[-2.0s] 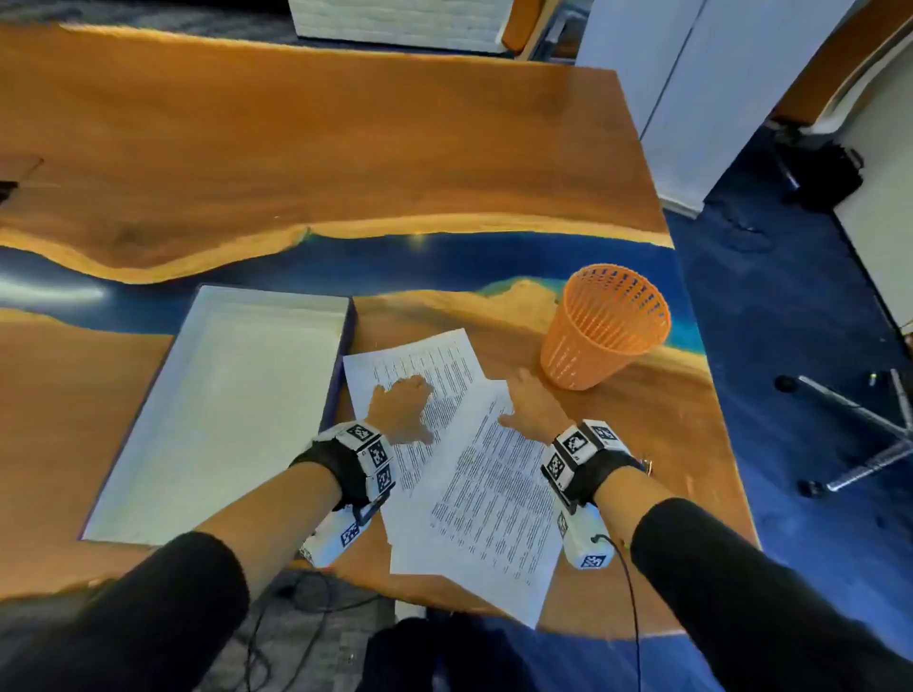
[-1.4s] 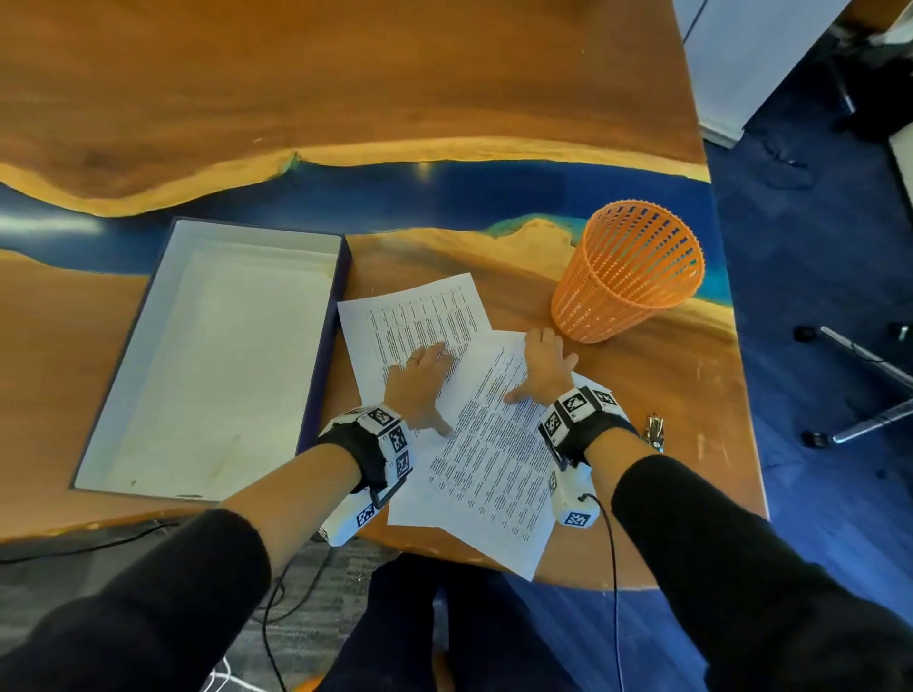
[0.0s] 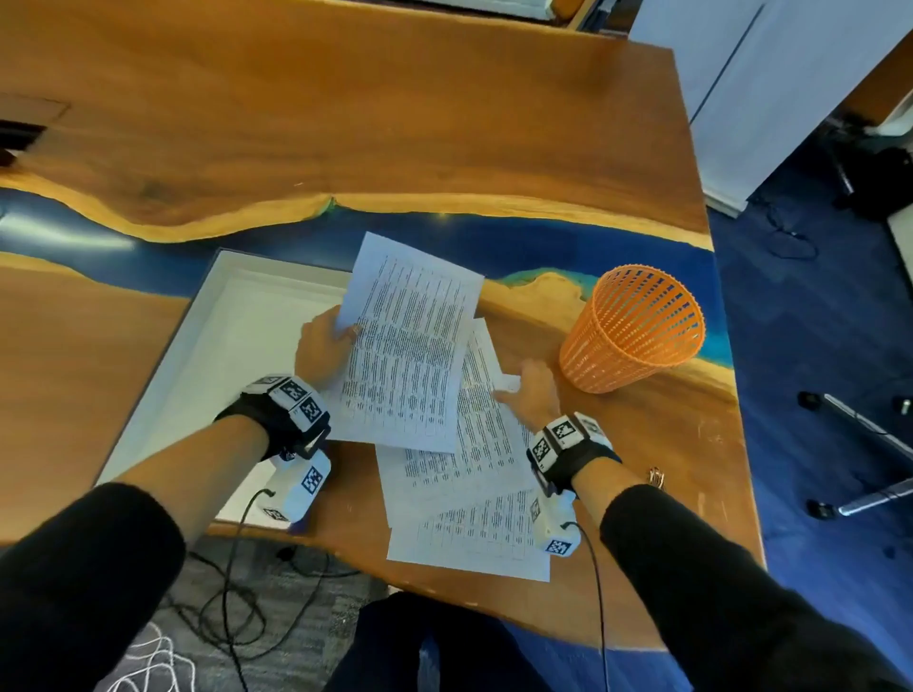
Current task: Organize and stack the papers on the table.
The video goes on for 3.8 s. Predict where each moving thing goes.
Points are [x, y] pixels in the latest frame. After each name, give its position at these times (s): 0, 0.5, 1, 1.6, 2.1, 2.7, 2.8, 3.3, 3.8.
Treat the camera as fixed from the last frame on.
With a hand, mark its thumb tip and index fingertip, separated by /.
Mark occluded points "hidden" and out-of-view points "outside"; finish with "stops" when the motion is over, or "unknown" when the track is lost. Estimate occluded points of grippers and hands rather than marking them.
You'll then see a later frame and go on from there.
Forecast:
printed paper sheet: [404, 344] [398, 346] [403, 344] [397, 342] [379, 335] [431, 359] [436, 362] [453, 309] hidden
printed paper sheet: [456, 431] [456, 431] [444, 427] [451, 414] [514, 405] [436, 350] [443, 351] [467, 302] [465, 301]
left hand: [366, 318]/[358, 330] [352, 322]/[348, 326] [358, 320]/[357, 319] [354, 318]/[352, 319] [326, 316]/[320, 315] [383, 338]/[390, 338] [388, 334]/[391, 345] [390, 305]/[386, 275] [398, 288]/[400, 278]
right hand: [491, 393]/[516, 376] [465, 414]/[511, 383] [472, 413]/[513, 383] [507, 397]/[500, 381] [582, 413]/[571, 408] [512, 357]/[507, 346] [509, 362]/[508, 348] [520, 339]/[531, 313] [531, 320]/[548, 290]

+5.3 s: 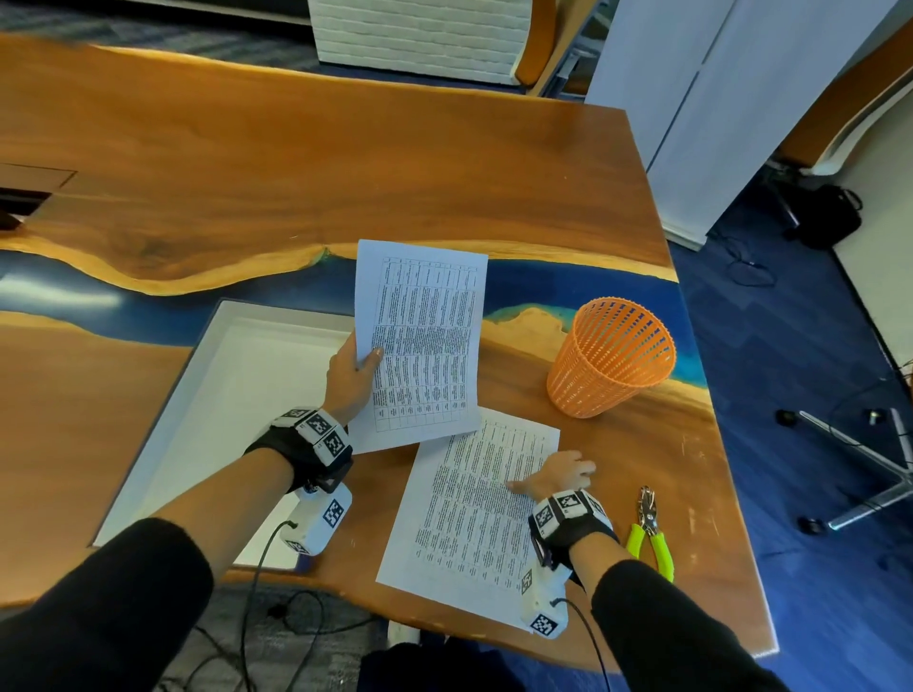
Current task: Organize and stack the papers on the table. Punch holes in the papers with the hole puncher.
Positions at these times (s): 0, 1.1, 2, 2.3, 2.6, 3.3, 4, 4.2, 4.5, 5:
printed paper sheet: [418, 344] [401, 341] [450, 333] hidden hidden hidden hidden hidden hidden hidden
printed paper sheet: [472, 509] [486, 481] [465, 360] [464, 326] [467, 330] [466, 382] [505, 458] [500, 459] [456, 411] [419, 342]
green-handled hole puncher: [648, 531] hidden hidden hidden hidden hidden [648, 526] [632, 520] [553, 471] [441, 485]
left hand: [379, 347]/[376, 329] [364, 345]/[359, 326] [402, 352]/[402, 325] [414, 337]/[400, 305] [404, 331]/[397, 304] [415, 375]/[411, 352] [445, 436]/[440, 412] [439, 432]/[435, 408] [405, 391]/[396, 365] [376, 335]/[362, 314]
right hand: [503, 481]/[567, 466] [530, 440]/[535, 430] [509, 345]/[524, 326] [506, 331]/[520, 312] [523, 336]/[525, 322] [536, 428]/[528, 425] [619, 538]/[671, 545] [606, 528]/[654, 538] [543, 480]/[549, 481] [426, 502]/[426, 497]

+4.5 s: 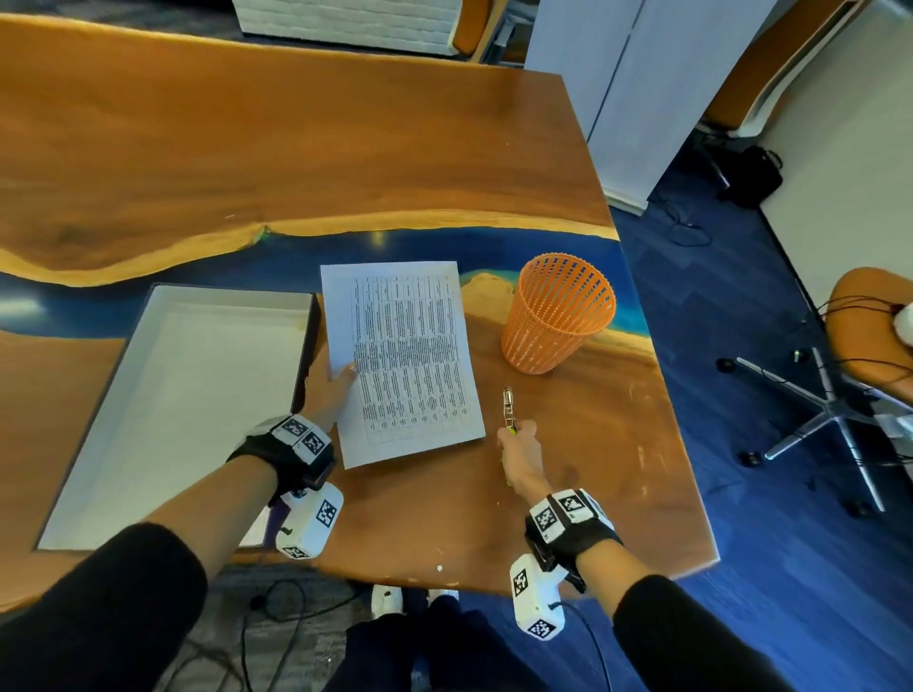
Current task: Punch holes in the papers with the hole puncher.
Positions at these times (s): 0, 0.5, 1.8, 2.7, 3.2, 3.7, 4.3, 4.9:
printed paper sheet: [402, 358] [372, 293] [400, 310] [406, 311] [410, 311] [407, 311] [404, 309] [400, 311]
green-handled hole puncher: [511, 422] [403, 444] [403, 451] stops
left hand: [360, 360]/[350, 336] [324, 305]/[308, 286] [355, 321]/[340, 297] [363, 323]/[352, 298] [367, 326]/[352, 301] [363, 324]/[350, 299] stops
right hand: [502, 432]/[508, 433] [389, 463]/[389, 458] [394, 470]/[396, 468] [396, 485]/[395, 470] [407, 483]/[403, 470] [408, 481]/[399, 469] [389, 470]/[405, 416] [395, 465]/[391, 409]

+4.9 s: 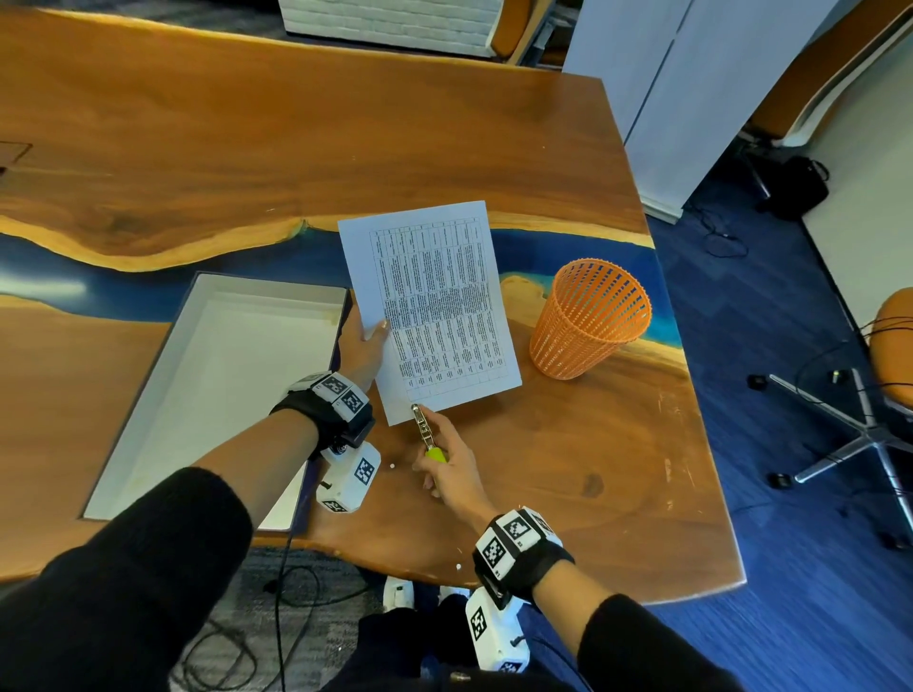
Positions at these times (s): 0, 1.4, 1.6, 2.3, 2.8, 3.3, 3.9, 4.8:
green-handled hole puncher: [432, 448] [463, 443] [464, 444] [464, 443] [466, 440] [462, 438] [464, 437] [498, 431]
right hand: [421, 461]/[420, 406] [452, 462]/[456, 456] [454, 468]/[457, 457] [456, 473]/[460, 458] [458, 474]/[462, 458] [453, 459]/[465, 422] [456, 451]/[456, 396] [485, 451]/[482, 438]

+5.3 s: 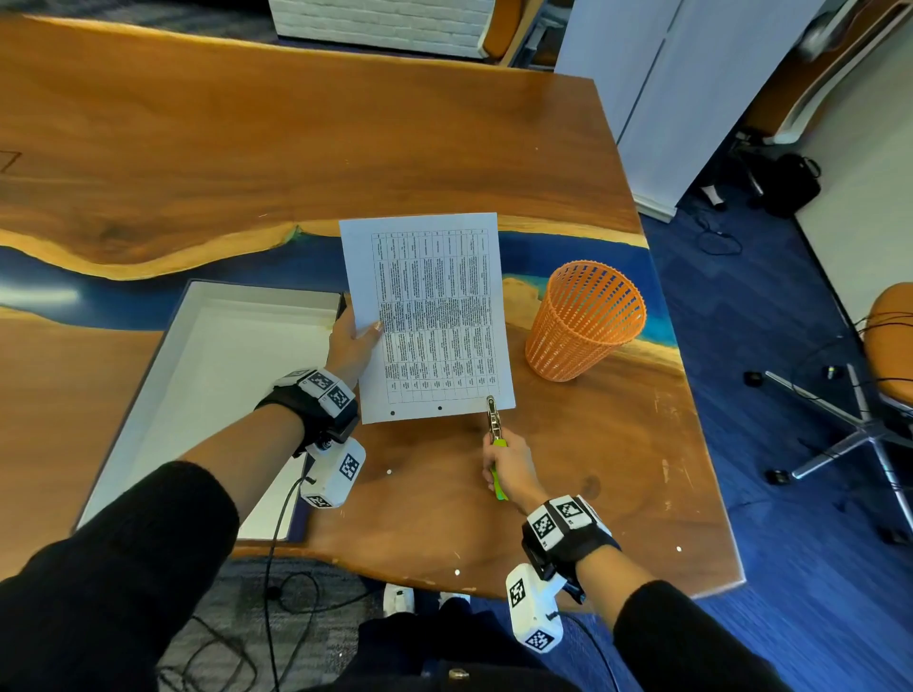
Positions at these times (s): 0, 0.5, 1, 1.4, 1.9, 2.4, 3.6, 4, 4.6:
printed paper sheet: [428, 315] [429, 315] [431, 315] [433, 314] [426, 315] [425, 315] [422, 315] [371, 306] [224, 394]
green-handled hole puncher: [498, 439] [497, 439] [499, 438] [502, 434] [498, 433] [501, 433] [506, 436] [560, 444] [582, 456]
left hand: [385, 320]/[375, 298] [387, 321]/[381, 300] [389, 319]/[382, 302] [390, 319]/[383, 301] [386, 319]/[375, 301] [384, 317]/[375, 300] [378, 319]/[367, 303] [327, 320]/[316, 301] [160, 397]/[147, 388]
right hand: [487, 466]/[490, 452] [489, 470]/[493, 451] [491, 470]/[497, 451] [490, 464]/[490, 442] [480, 443]/[510, 381] [489, 447]/[492, 396] [498, 451]/[500, 396] [539, 456]/[564, 445] [567, 472]/[594, 466]

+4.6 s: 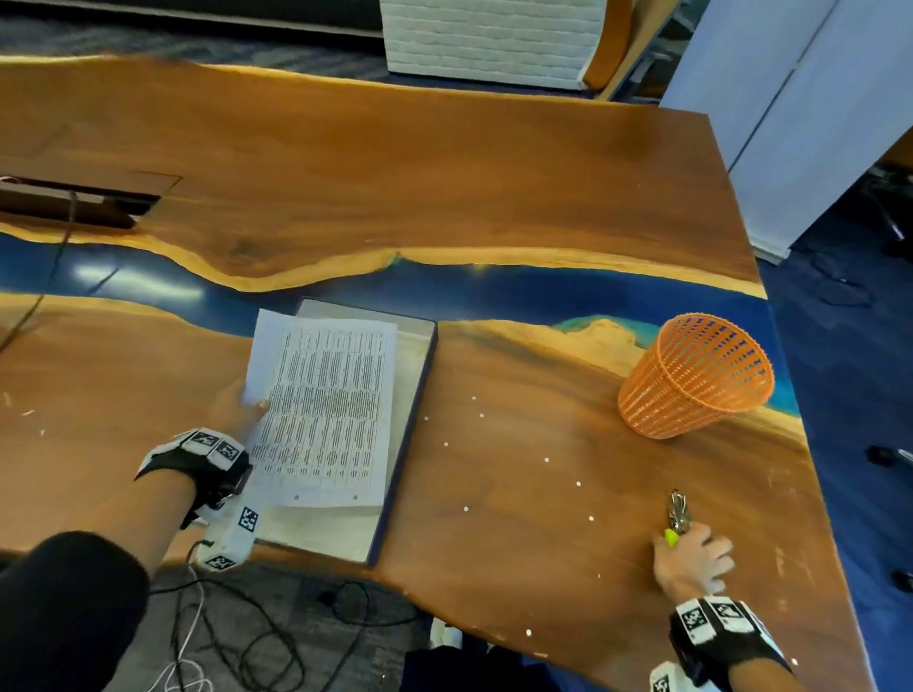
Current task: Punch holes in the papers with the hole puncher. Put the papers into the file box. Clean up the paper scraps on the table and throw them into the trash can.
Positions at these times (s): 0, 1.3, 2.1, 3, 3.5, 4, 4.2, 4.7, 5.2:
printed paper sheet: [320, 407] [336, 431] stops
small white paper scrap: [795, 662] [795, 662] [802, 666] [784, 413] [718, 360] hidden hidden hidden hidden
left hand: [268, 404]/[258, 394] [614, 584]/[638, 493] [604, 581]/[639, 494] [557, 544]/[563, 434] [520, 546]/[534, 441] stops
right hand: [658, 541]/[690, 541] [806, 680]/[821, 671] [800, 666]/[796, 669] [778, 417]/[773, 420] [710, 362]/[726, 351] [705, 357]/[703, 358] [633, 428]/[633, 427] [593, 523]/[594, 521] [595, 519]/[593, 523]

